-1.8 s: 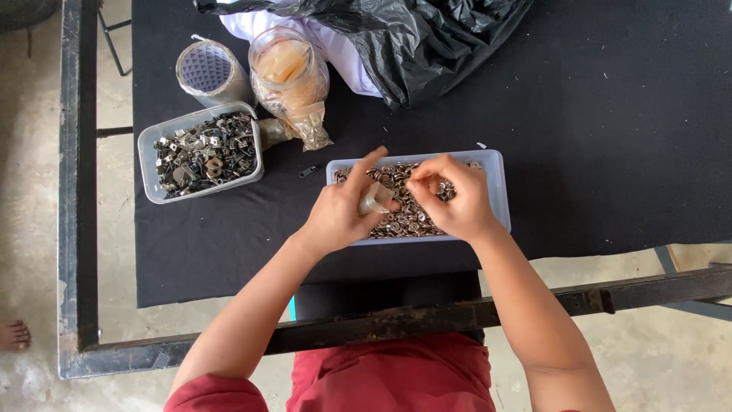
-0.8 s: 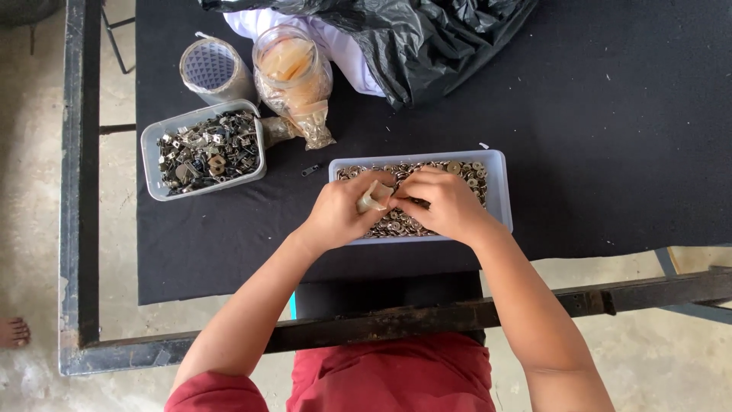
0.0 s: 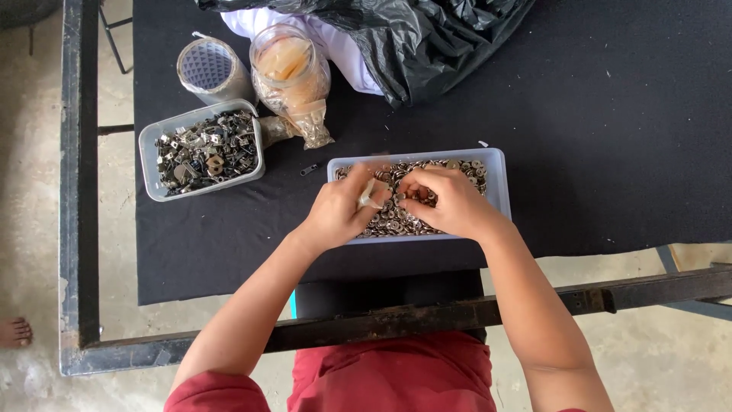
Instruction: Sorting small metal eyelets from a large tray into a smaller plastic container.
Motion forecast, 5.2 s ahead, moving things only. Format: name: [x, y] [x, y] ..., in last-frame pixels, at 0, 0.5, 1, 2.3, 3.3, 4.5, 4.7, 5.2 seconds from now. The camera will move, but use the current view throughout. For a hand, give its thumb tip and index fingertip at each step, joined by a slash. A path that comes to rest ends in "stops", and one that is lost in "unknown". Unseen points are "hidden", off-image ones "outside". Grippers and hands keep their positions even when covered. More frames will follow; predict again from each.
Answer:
left hand: [386, 197]/[379, 186] [384, 197]/[390, 164] [396, 204]/[390, 205] [385, 209]/[383, 196] [391, 200]/[391, 164] [393, 206]/[385, 188] [393, 211]/[385, 197] [394, 207]/[382, 200]
right hand: [404, 204]/[401, 194] [412, 192]/[407, 191] [399, 204]/[393, 202] [396, 201]/[392, 205] [399, 204]/[399, 199] [406, 188]/[400, 186] [396, 202]/[388, 203] [408, 188]/[395, 185]

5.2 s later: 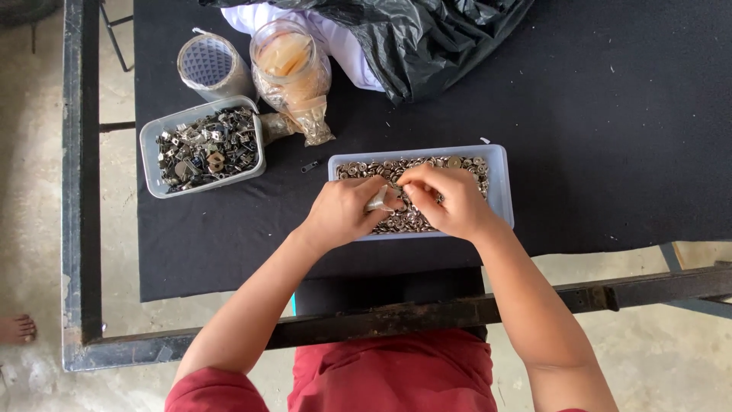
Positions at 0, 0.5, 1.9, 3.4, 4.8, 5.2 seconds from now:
small clear plastic bag: [383, 199] [421, 212] [481, 154] [484, 157] [458, 183] [478, 171]
left hand: [395, 204]/[382, 197] [444, 235]/[449, 171] [448, 213]/[440, 205] [450, 203]/[477, 203] [372, 189]/[377, 177] [381, 180]/[381, 170]
right hand: [409, 185]/[396, 182] [408, 227]/[401, 203] [476, 161]/[467, 158] [459, 158]/[466, 160] [445, 177]/[433, 177] [456, 172]/[456, 182]

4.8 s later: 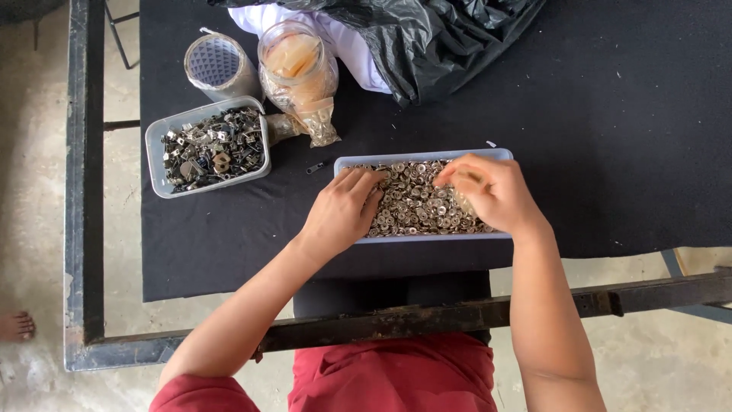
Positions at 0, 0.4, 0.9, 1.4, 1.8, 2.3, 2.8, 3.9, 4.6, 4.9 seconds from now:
small clear plastic bag: [467, 187] [486, 175] [473, 182] [467, 175] [467, 180] [463, 187] [463, 188] [466, 184] [452, 182] [520, 169]
left hand: [379, 191]/[384, 180] [387, 182]/[388, 172] [396, 187]/[401, 183] [446, 191]/[444, 184] [449, 196]/[444, 189] [445, 205]/[440, 194] [445, 206]/[444, 196] [429, 176]/[433, 174] [439, 180]/[440, 183] [445, 187]/[445, 179]
right hand: [453, 181]/[441, 181] [464, 175]/[464, 186] [448, 184]/[449, 188] [443, 183]/[450, 188] [440, 189]/[450, 205] [441, 194]/[444, 207] [442, 196]/[438, 206] [445, 199]/[443, 190] [445, 187]/[434, 176] [501, 163]/[506, 159]

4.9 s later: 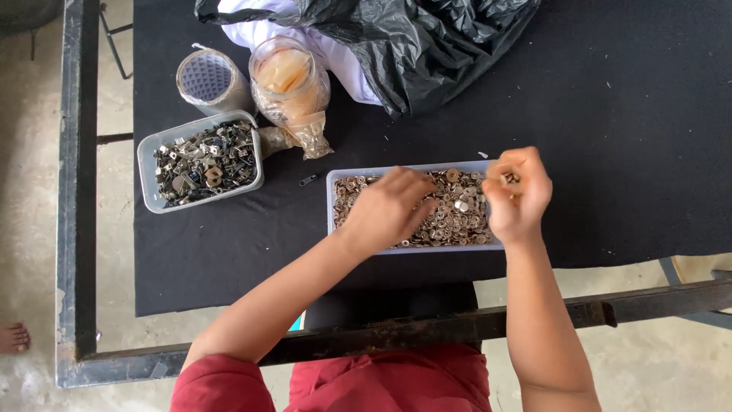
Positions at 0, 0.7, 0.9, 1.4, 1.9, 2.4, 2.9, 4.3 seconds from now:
small clear plastic bag: [509, 181] [466, 182] [462, 187] [399, 207] [392, 212] [394, 218] stops
left hand: [435, 200]/[434, 191] [415, 211]/[425, 203] [399, 218]/[410, 213] [373, 217]/[376, 204] [370, 218]/[373, 205] [375, 224]/[373, 217] stops
right hand: [490, 175]/[495, 171] [457, 186]/[450, 181] [455, 189]/[446, 185] [382, 216]/[387, 210] [375, 218]/[377, 214] [375, 224]/[381, 223] [377, 223]/[380, 220] [381, 210]/[380, 212]

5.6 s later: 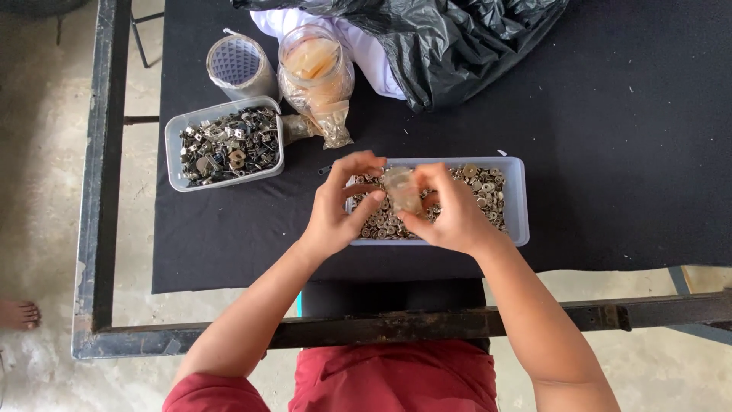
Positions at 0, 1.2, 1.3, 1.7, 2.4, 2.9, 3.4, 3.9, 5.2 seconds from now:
small clear plastic bag: [403, 191] [387, 190] [390, 187] [391, 187] [391, 193] [393, 195] [389, 191] [390, 199] [379, 198]
left hand: [381, 192]/[376, 159] [397, 206]/[391, 192] [402, 201]/[395, 188] [401, 198]/[392, 186] [401, 207]/[395, 187] [401, 208]/[396, 188] [397, 207]/[395, 179] [399, 208]/[397, 189] [387, 208]/[385, 199]
right hand: [403, 215]/[413, 181] [450, 183]/[424, 162] [456, 170]/[422, 167] [428, 175]/[412, 168] [423, 191]/[406, 178] [459, 185]/[443, 161] [395, 220]/[401, 193] [405, 202]/[405, 195] [417, 195]/[412, 189]

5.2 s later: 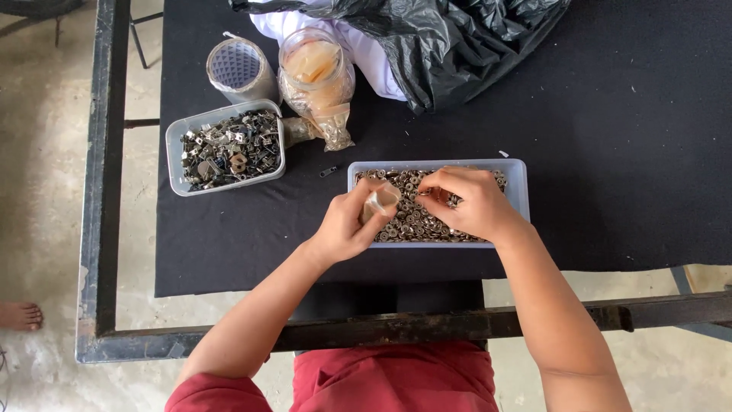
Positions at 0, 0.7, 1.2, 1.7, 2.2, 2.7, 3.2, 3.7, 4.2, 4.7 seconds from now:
small clear plastic bag: [381, 201] [380, 195] [386, 205] [380, 200] [385, 203] [391, 208] [391, 206] [390, 214] [315, 177] [349, 195]
left hand: [390, 212]/[387, 202] [377, 205]/[387, 204] [388, 206]/[395, 194] [388, 205]/[392, 203] [394, 204]/[391, 196] [400, 214]/[396, 198] [397, 215]/[394, 196] [403, 219]/[403, 200] [336, 173]/[329, 163] [373, 194]/[374, 193]
right hand: [419, 198]/[414, 191] [422, 190]/[410, 194] [414, 203]/[408, 203] [411, 202]/[409, 198] [420, 195]/[410, 188] [420, 198]/[410, 187] [424, 189]/[422, 183] [407, 208]/[404, 198] [394, 213]/[386, 196] [398, 217]/[396, 212]

